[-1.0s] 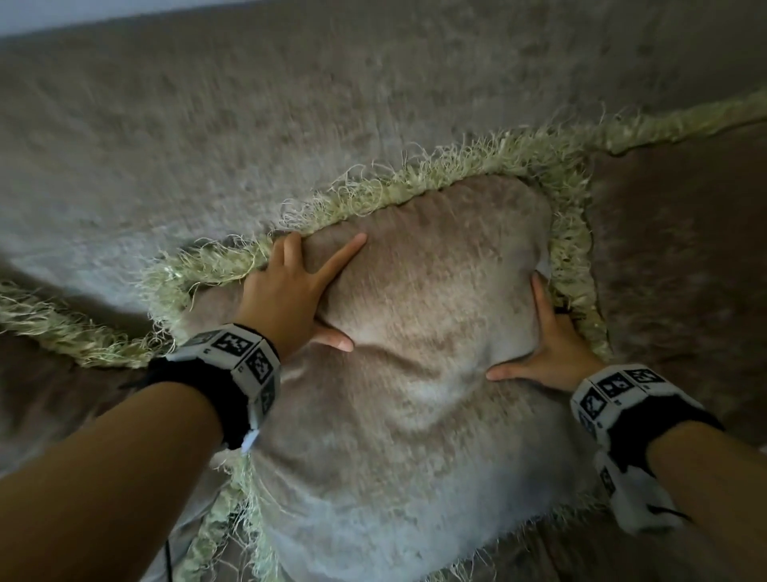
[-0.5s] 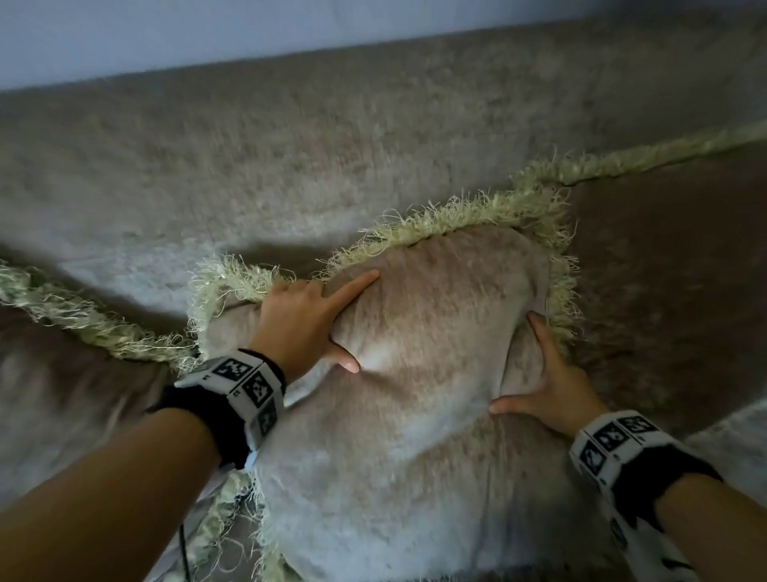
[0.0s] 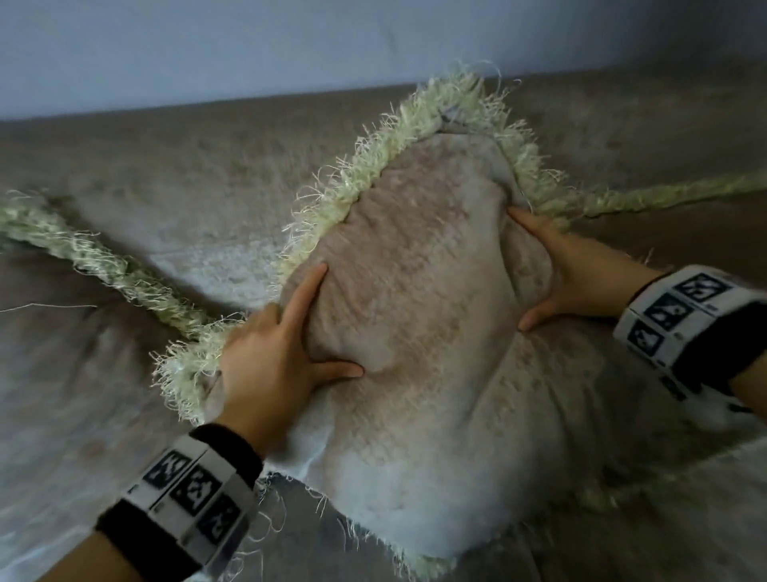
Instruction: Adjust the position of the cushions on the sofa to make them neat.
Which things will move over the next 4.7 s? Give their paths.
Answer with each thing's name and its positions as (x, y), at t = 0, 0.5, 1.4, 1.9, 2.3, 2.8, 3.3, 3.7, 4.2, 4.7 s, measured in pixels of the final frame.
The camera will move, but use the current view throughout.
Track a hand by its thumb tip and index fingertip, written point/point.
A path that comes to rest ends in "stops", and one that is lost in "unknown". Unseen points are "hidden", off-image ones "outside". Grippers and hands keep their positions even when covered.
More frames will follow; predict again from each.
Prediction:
taupe velvet fringed cushion: (425, 346) (411, 352) (410, 364) (389, 339) stops
taupe velvet fringed cushion: (695, 238) (695, 238) (695, 238) (695, 238) (695, 238) (695, 238) outside outside outside outside
left hand: (371, 369)/(321, 267) (374, 388)/(332, 296) (381, 376)/(354, 293) (382, 356)/(357, 284) (533, 293)/(518, 237) (733, 325)/(708, 234) (711, 288)/(745, 200) (730, 297)/(741, 224) outside (737, 282)/(689, 194)
right hand: (514, 328)/(512, 203) (464, 361)/(476, 254) (454, 360)/(472, 263) (480, 352)/(472, 263) (631, 319)/(632, 228) outside outside outside/(762, 280) outside outside

